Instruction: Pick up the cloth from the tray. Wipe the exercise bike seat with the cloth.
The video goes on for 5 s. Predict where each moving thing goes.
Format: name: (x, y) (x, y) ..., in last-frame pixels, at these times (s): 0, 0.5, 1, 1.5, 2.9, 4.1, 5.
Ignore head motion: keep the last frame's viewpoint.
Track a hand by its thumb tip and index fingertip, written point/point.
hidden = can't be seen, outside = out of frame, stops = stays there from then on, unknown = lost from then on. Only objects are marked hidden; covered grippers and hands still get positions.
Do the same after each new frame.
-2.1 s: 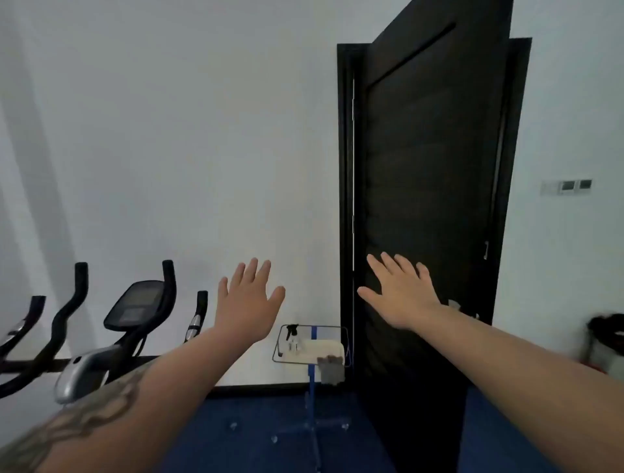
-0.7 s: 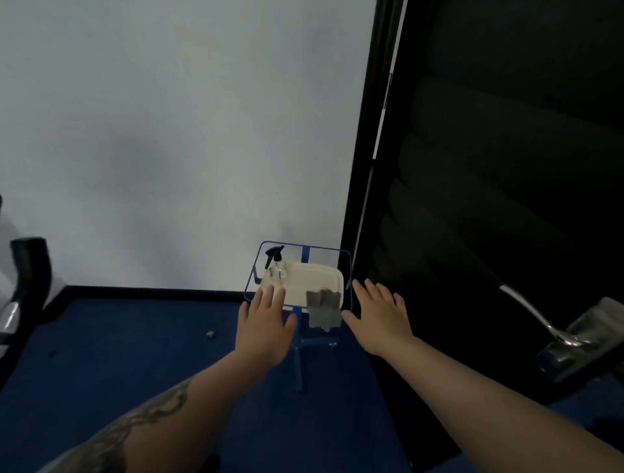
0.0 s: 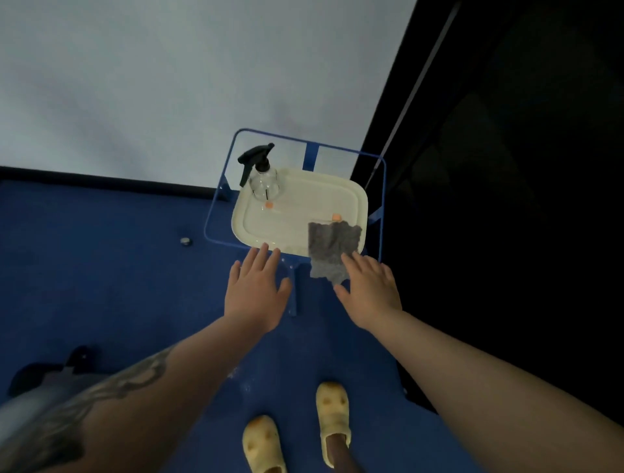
gray cloth: (331, 249) (333, 252) (330, 240) (341, 135) hidden hidden hidden
left hand: (286, 272)/(275, 241) (288, 272)/(279, 245) (276, 228)/(261, 192) (172, 55)/outside unknown
right hand: (337, 280)/(345, 248) (343, 265)/(347, 269) (338, 218)/(347, 225) (380, 53)/(393, 85) unknown

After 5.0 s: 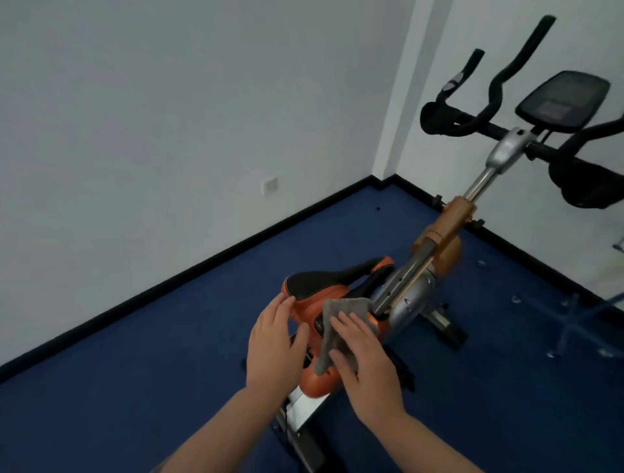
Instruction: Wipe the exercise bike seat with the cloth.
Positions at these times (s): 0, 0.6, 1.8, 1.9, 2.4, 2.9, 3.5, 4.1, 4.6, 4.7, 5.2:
gray cloth: (342, 322) (342, 312) (368, 275) (356, 279) (356, 278) (351, 281) (332, 286) (316, 296) (302, 300) (301, 307) (330, 290)
left hand: (307, 320)/(294, 291) (310, 313)/(298, 284) (317, 308)/(293, 282) (318, 310)/(284, 288) (317, 314)/(284, 298) (320, 308)/(290, 284) (310, 310)/(290, 286) (315, 317)/(291, 297) (319, 325)/(300, 310) (320, 324)/(299, 315) (321, 302)/(304, 282)
right hand: (332, 350)/(329, 320) (323, 346)/(325, 309) (370, 254)/(365, 259) (357, 263)/(350, 262) (350, 272)/(343, 262) (337, 285)/(321, 263) (312, 281)/(295, 262) (305, 287)/(282, 275) (278, 285)/(271, 295) (281, 301)/(275, 310) (317, 273)/(301, 266)

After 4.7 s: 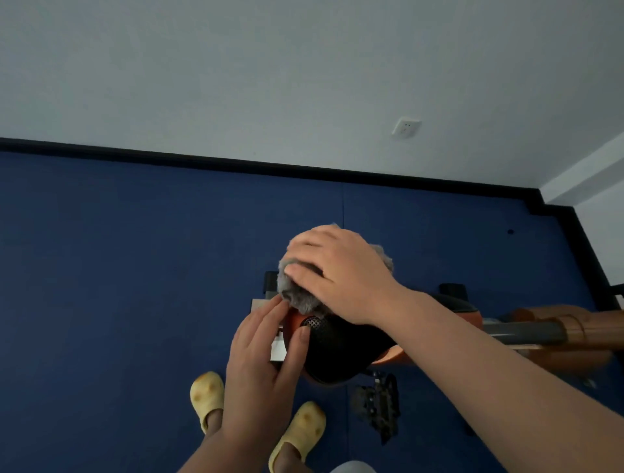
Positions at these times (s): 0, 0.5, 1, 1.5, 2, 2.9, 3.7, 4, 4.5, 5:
gray cloth: (308, 285) (361, 293) (432, 312) (352, 342) (339, 339) (414, 300) (324, 274) (322, 254) (315, 303) (329, 394)
left hand: (305, 328)/(295, 293) (328, 303)/(330, 260) (344, 307)/(351, 263) (318, 310)/(344, 272) (309, 306)/(338, 271) (333, 295)/(347, 259) (309, 342)/(239, 289) (283, 352)/(239, 300) (251, 371)/(223, 301) (236, 419)/(257, 339)
right hand: (288, 260)/(281, 263) (359, 260)/(351, 236) (451, 296)/(447, 280) (335, 342)/(387, 324) (343, 333)/(403, 335) (432, 269)/(415, 285) (299, 243)/(299, 239) (270, 305)/(284, 301) (266, 376)/(280, 364) (305, 407)/(321, 360)

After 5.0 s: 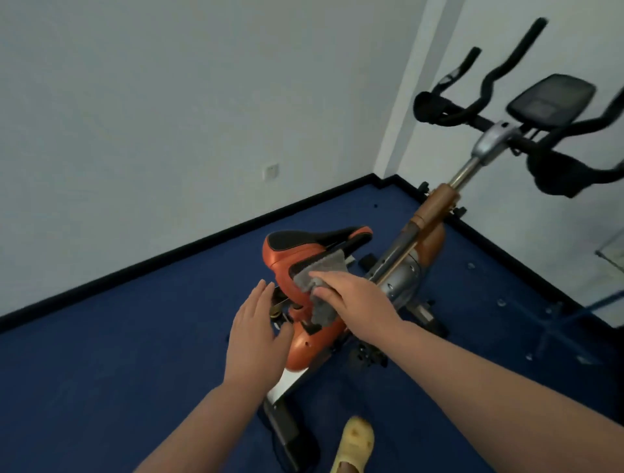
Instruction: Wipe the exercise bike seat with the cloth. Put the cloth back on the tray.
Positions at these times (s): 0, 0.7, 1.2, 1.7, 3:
gray cloth: (322, 279) outside outside outside outside
left hand: (289, 319)/(274, 279) (551, 368)/(541, 323) outside outside outside
right hand: (315, 288)/(310, 272) outside/(621, 383) outside outside outside

